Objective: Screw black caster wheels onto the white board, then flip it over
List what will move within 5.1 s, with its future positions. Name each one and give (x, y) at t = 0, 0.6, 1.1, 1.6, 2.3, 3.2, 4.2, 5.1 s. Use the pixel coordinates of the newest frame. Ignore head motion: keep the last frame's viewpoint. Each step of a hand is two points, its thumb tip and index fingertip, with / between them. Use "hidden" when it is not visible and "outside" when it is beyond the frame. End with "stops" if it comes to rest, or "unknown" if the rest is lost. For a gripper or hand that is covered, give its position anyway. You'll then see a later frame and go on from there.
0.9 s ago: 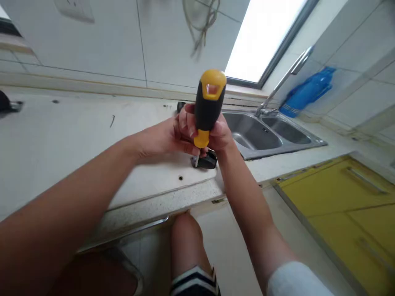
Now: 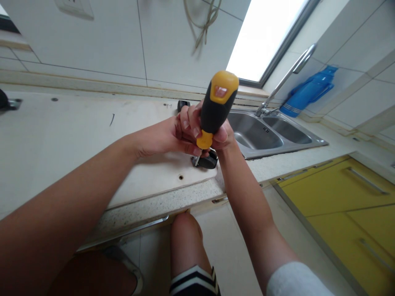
yellow and black screwdriver: (214, 113) (216, 114) (218, 114) (218, 114) (216, 111) (215, 110) (213, 107) (262, 114)
left hand: (204, 157)/(208, 147) (209, 157)/(207, 147) (209, 158)/(209, 146) (210, 157)/(209, 146) (207, 159)/(206, 145) (207, 158)/(206, 145) (210, 155)/(207, 145) (195, 109)/(192, 121)
right hand: (216, 137)/(198, 115) (219, 133)/(201, 118) (222, 129)/(198, 112) (226, 139)/(196, 115) (216, 144)/(199, 123) (218, 138)/(199, 120) (222, 136)/(198, 119) (264, 111)/(256, 114)

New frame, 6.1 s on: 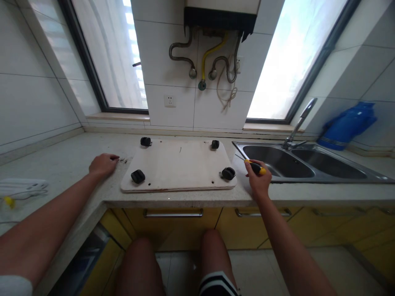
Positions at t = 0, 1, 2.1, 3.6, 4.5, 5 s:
left hand: (128, 161)/(118, 163) (132, 156)/(123, 160) (230, 161)/(230, 162) (223, 168)/(228, 171) stops

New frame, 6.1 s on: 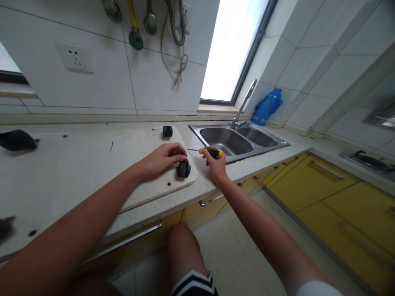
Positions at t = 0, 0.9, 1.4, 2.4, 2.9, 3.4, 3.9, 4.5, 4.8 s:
yellow and black screwdriver: (208, 152) (208, 123) (202, 127) (210, 124) (211, 125) (210, 126) (208, 126) (202, 130) (196, 134)
black caster wheel: (183, 169) (178, 171) (173, 173) (174, 174) (174, 174) (177, 173) (182, 171) (176, 167) (176, 167)
left hand: (190, 159)/(187, 158) (185, 159)/(185, 159) (183, 161)/(183, 165) (178, 163)/(184, 169) (176, 163)/(181, 170) (171, 163)/(178, 169) (187, 164)/(190, 163) (181, 172)/(184, 167) (183, 172)/(184, 166)
right hand: (201, 149)/(204, 150) (202, 114)/(203, 122) (192, 122)/(197, 126) (206, 117)/(203, 121) (210, 117)/(206, 122) unknown

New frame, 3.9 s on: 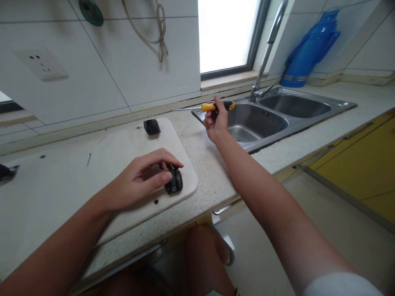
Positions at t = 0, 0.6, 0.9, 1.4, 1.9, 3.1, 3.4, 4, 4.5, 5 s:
yellow and black screwdriver: (210, 107) (197, 115) (185, 122) (185, 123) (185, 122) (153, 136) (154, 135) (159, 139) (165, 141) (170, 141)
black caster wheel: (173, 181) (166, 176) (165, 176) (165, 177) (165, 177) (165, 176) (162, 173) stops
left hand: (174, 173)/(180, 168) (169, 184)/(172, 176) (171, 184)/(172, 175) (171, 184)/(172, 176) (172, 185)/(173, 176) (175, 183)/(178, 161) (176, 186)/(179, 166) (176, 189)/(180, 168) stops
right hand: (217, 87)/(209, 104) (196, 88)/(193, 112) (182, 103)/(179, 123) (183, 107)/(179, 124) (181, 107)/(179, 124) (116, 150)/(125, 72) (134, 131)/(147, 115) (149, 153)/(153, 118) (146, 145)/(164, 115) (155, 156)/(174, 123)

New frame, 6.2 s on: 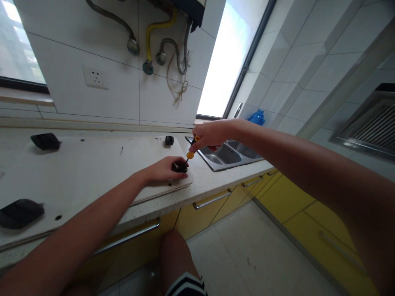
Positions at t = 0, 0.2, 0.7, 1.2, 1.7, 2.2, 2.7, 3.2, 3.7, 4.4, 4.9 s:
yellow and black screwdriver: (193, 150) (192, 149) (193, 149) (191, 149) (191, 148) (191, 148) (190, 149) (188, 148) (189, 147) (190, 152) (208, 123)
left hand: (189, 176)/(188, 169) (189, 176)/(188, 169) (187, 179)/(189, 165) (186, 182)/(187, 168) (187, 159)/(187, 162) (188, 161)/(187, 162) (189, 161)/(187, 162) (188, 161)/(185, 163) (187, 161)/(187, 163) (187, 160)/(187, 164) (189, 179)/(188, 168)
right hand: (189, 153)/(205, 151) (188, 153)/(206, 149) (188, 151)/(204, 148) (187, 151)/(200, 149) (186, 151)/(199, 148) (185, 150)/(199, 148) (183, 150)/(191, 144) (178, 151)/(182, 137) (183, 152)/(188, 140) (176, 145)/(188, 139) (212, 112)/(213, 125)

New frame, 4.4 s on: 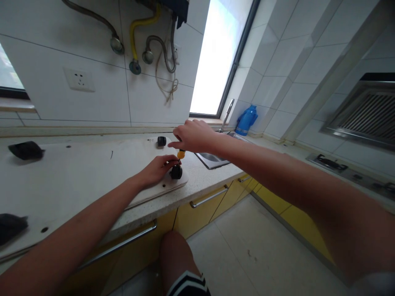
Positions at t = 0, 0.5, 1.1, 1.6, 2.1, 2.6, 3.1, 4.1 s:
yellow and black screwdriver: (181, 152) (199, 121) (192, 153) stops
left hand: (180, 161)/(180, 165) (183, 179)/(182, 167) (179, 180)/(182, 169) (173, 179)/(181, 168) (176, 182)/(178, 170) (179, 182)/(178, 169) (178, 183)/(178, 170) (175, 177)/(180, 169)
right hand: (166, 145)/(179, 139) (202, 110)/(205, 123) (196, 148)/(195, 153) (197, 149)/(196, 154) (191, 155)/(195, 155) stops

